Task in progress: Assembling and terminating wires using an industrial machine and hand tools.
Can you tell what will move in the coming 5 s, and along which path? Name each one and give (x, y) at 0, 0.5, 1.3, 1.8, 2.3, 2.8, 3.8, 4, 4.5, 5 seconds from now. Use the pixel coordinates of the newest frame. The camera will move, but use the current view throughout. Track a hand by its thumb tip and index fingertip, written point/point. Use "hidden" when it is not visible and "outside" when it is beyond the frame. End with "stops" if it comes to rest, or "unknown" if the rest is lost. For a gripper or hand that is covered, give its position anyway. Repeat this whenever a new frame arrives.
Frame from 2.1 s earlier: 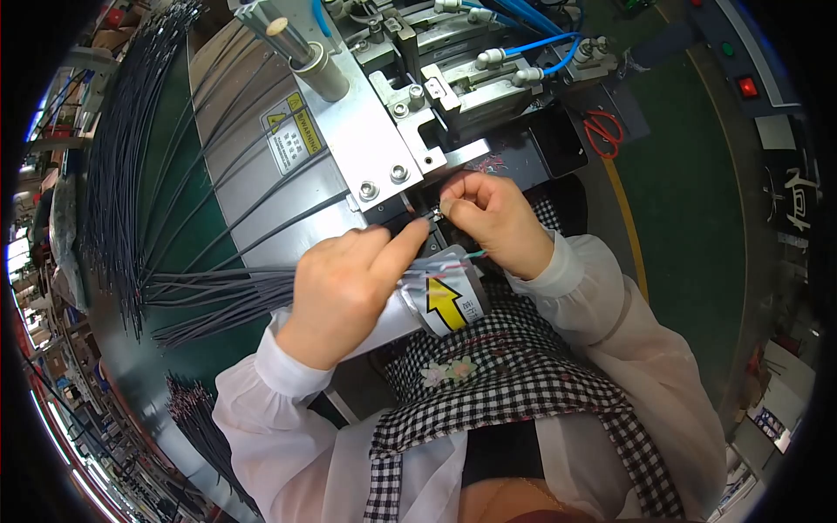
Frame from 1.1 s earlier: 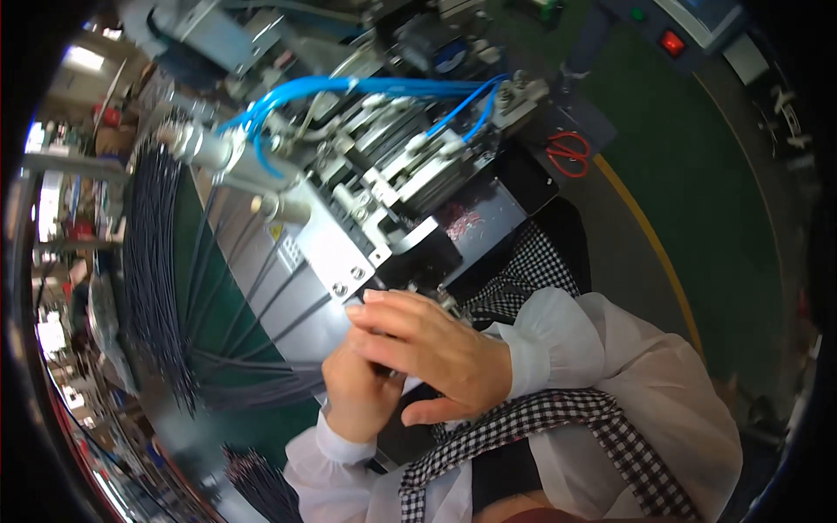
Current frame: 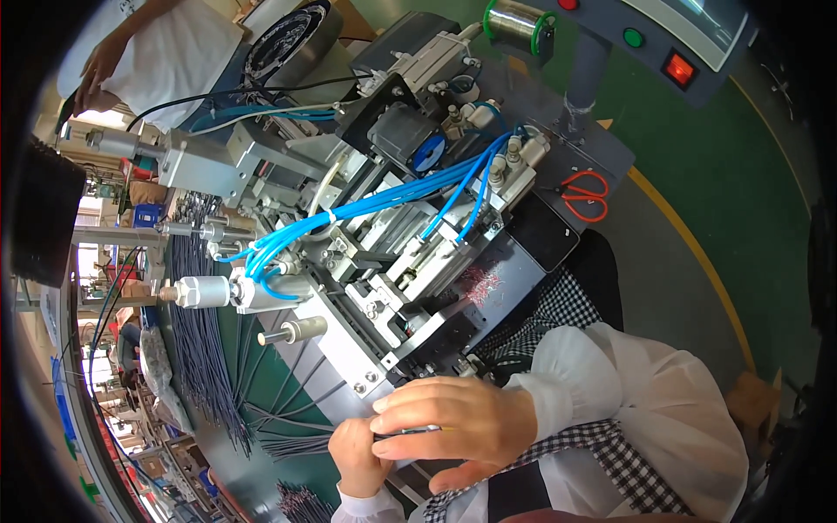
bundle of gray cables: (330, 441) (343, 438) (347, 439) (358, 439) (364, 441) (362, 443) (357, 439) (357, 445) (330, 462) (330, 463)
left hand: (399, 436)/(386, 422) (419, 430)/(407, 420) (420, 427)/(405, 419) (434, 425)/(415, 416) (445, 431)/(431, 420) (445, 432)/(429, 420) (428, 413)/(416, 407) (425, 403)/(414, 398) (350, 402)/(338, 405) (339, 404)/(331, 406)
right hand: (429, 485)/(383, 443) (430, 467)/(393, 437) (441, 415)/(430, 405) (455, 408)/(440, 401) (455, 405)/(444, 399) (454, 405)/(442, 398) (451, 395)/(439, 389) (459, 389)/(439, 382) (513, 436)/(497, 432) (517, 463)/(504, 460)

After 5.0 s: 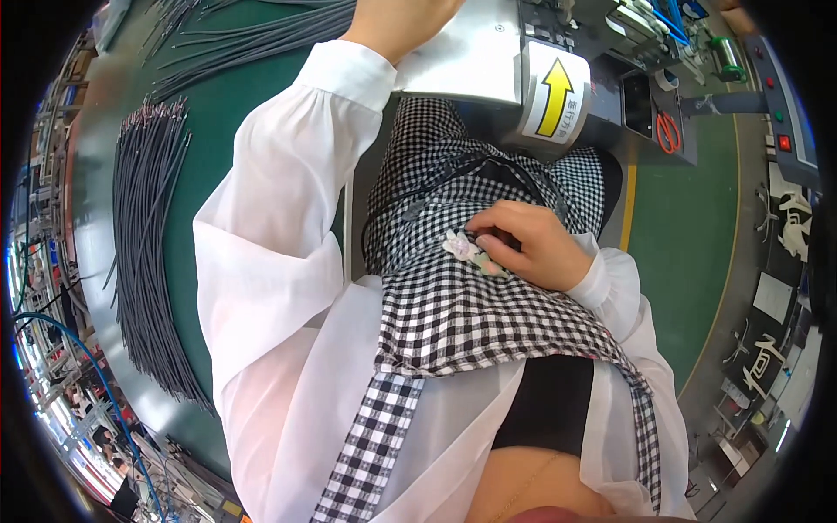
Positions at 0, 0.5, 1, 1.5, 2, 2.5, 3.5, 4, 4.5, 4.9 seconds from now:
bundle of gray cables: (307, 29) (329, 27) (324, 24) (326, 30) (354, 21) (397, 11) outside (438, 3) stops
left hand: outside outside outside (468, 1)/outside (467, 44)/(492, 22) (495, 48)/(509, 33) (533, 54)/(543, 38) (529, 60)/(542, 46) (528, 57)/(538, 47) (533, 52)/(543, 47)
right hand: (485, 241)/(474, 224) (494, 217)/(488, 203) (475, 244)/(466, 229) (486, 235)/(480, 222) (574, 119)/(567, 106) (563, 51)/(558, 41) (577, 59)/(573, 59) (564, 66)/(566, 66) (570, 61)/(572, 60) (561, 64)/(559, 76)

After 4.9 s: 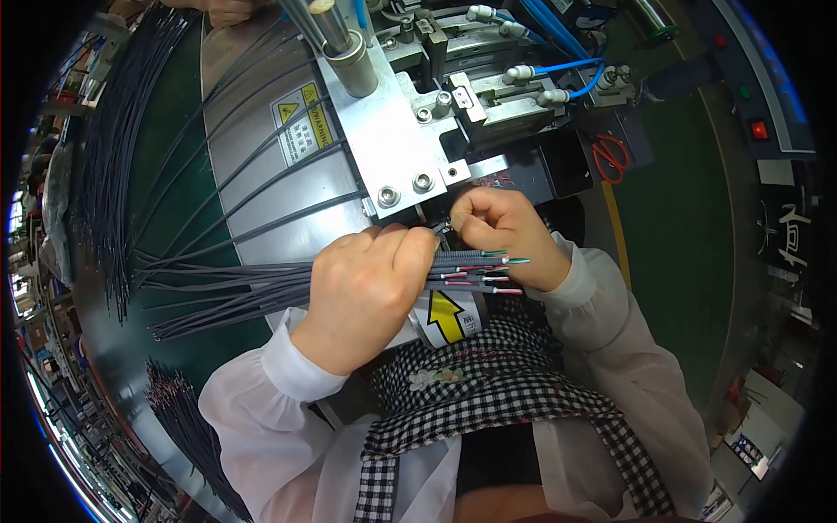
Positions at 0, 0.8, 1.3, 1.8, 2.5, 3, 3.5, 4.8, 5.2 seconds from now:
bundle of gray cables: (303, 284) (277, 300) (285, 307) (289, 312) (290, 313) (299, 292) (299, 287) (258, 299) (259, 306)
single gray cable: (301, 265) (228, 245) stops
single gray cable: hidden (291, 288) (295, 293) (295, 298) (299, 295) (300, 278) (299, 273) (266, 279) (265, 286)
left hand: (415, 257)/(419, 250) (389, 275)/(404, 241) (404, 279)/(395, 266) (389, 292)/(400, 273) (416, 285)/(413, 276) (423, 259)/(415, 261) (426, 249)/(410, 261) (345, 282)/(382, 249) (340, 287)/(372, 252)
right hand: (453, 224)/(458, 238) (449, 274)/(438, 261) (448, 257)/(439, 247) (455, 252)/(450, 243) (464, 260)/(459, 258) (454, 232)/(460, 230) (456, 224)/(461, 220) (432, 217)/(441, 243) (426, 222)/(436, 248)

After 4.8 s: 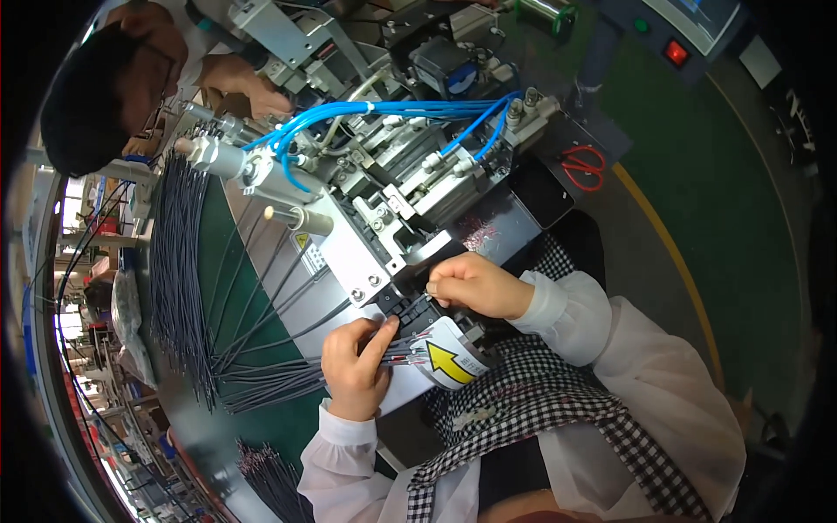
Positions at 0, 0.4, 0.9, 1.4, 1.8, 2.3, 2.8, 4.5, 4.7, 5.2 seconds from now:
bundle of gray cables: (314, 374) (315, 379) (320, 374) (318, 376) (317, 377) (311, 379) (304, 392) (331, 392) stops
right hand: (428, 289)/(443, 306) (424, 294)/(441, 311) (427, 290)/(440, 306) (445, 294)/(461, 311) (442, 296)/(459, 312) (443, 298)/(454, 309) (381, 420)/(366, 399) (371, 409)/(372, 397) stops

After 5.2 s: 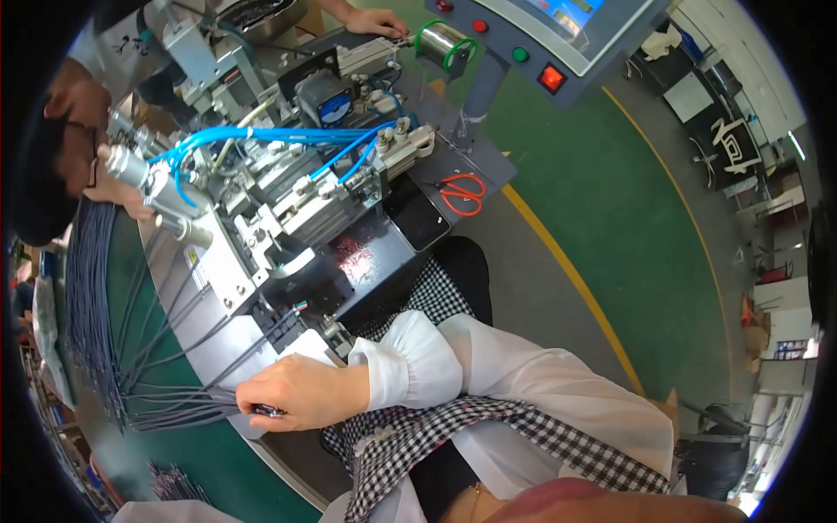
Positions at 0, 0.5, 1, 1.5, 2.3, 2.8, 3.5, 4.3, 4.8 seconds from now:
bundle of gray cables: (222, 403) (224, 409) (222, 413) (205, 409) (218, 407) (223, 410) (217, 403) (218, 404) (219, 410)
single gray cable: (216, 380) (216, 380) (216, 380) (216, 380) (216, 380) (216, 380) (215, 386) (204, 384) (190, 367)
left hand: outside outside/(160, 496) outside/(133, 454) (277, 400)/(255, 362) (280, 395)/(277, 376) (295, 393)/(292, 377) (280, 378)/(276, 353) (272, 382)/(271, 353) (292, 387)/(286, 369)
right hand: (259, 422)/(257, 408) (266, 426)/(266, 410) (267, 423)/(262, 410) (268, 418)/(261, 406) (288, 441)/(248, 368) (286, 434)/(243, 367) (332, 303)/(330, 304) (321, 300)/(323, 305) (304, 384)/(291, 375)

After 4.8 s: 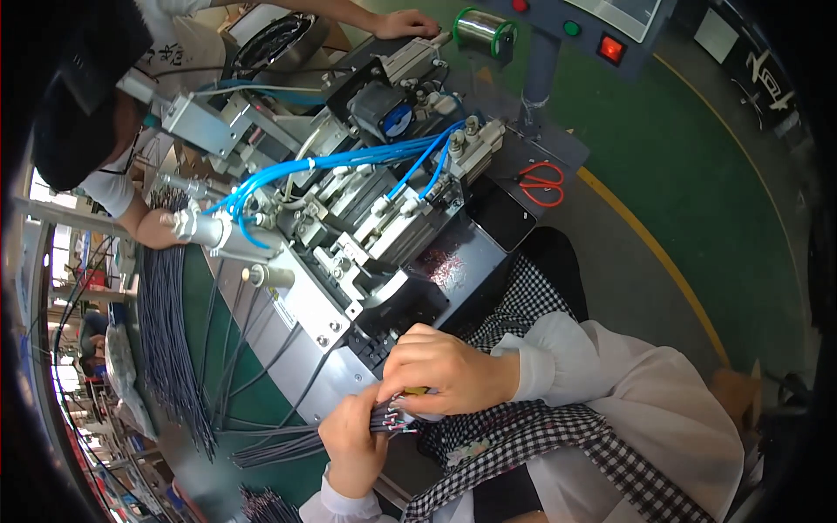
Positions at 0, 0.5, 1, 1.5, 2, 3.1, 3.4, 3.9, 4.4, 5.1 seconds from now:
bundle of gray cables: (314, 439) (307, 437) (312, 418) (312, 421) (314, 423) (310, 411) (316, 400) (323, 400) (321, 398) (316, 399)
single gray cable: (320, 428) (321, 420) (316, 406) (313, 408) (314, 411) (314, 401) (318, 392) (322, 391) (320, 389) (316, 388)
left hand: (389, 407)/(381, 391) (373, 402)/(362, 400) (382, 375)/(372, 370) (389, 372)/(375, 373) (389, 375)/(377, 377) (391, 372)/(381, 369) (394, 359)/(384, 360) (394, 363)/(386, 360) (393, 356)/(386, 363) (380, 380)/(386, 353)
right hand: (403, 405)/(388, 398) (399, 394)/(392, 386) (403, 348)/(396, 343) (405, 344)/(396, 339) (405, 342)/(395, 340) (418, 336)/(418, 335) (412, 327)/(415, 326) (420, 327)/(418, 324) (411, 321)/(413, 315) (414, 320)/(417, 332)

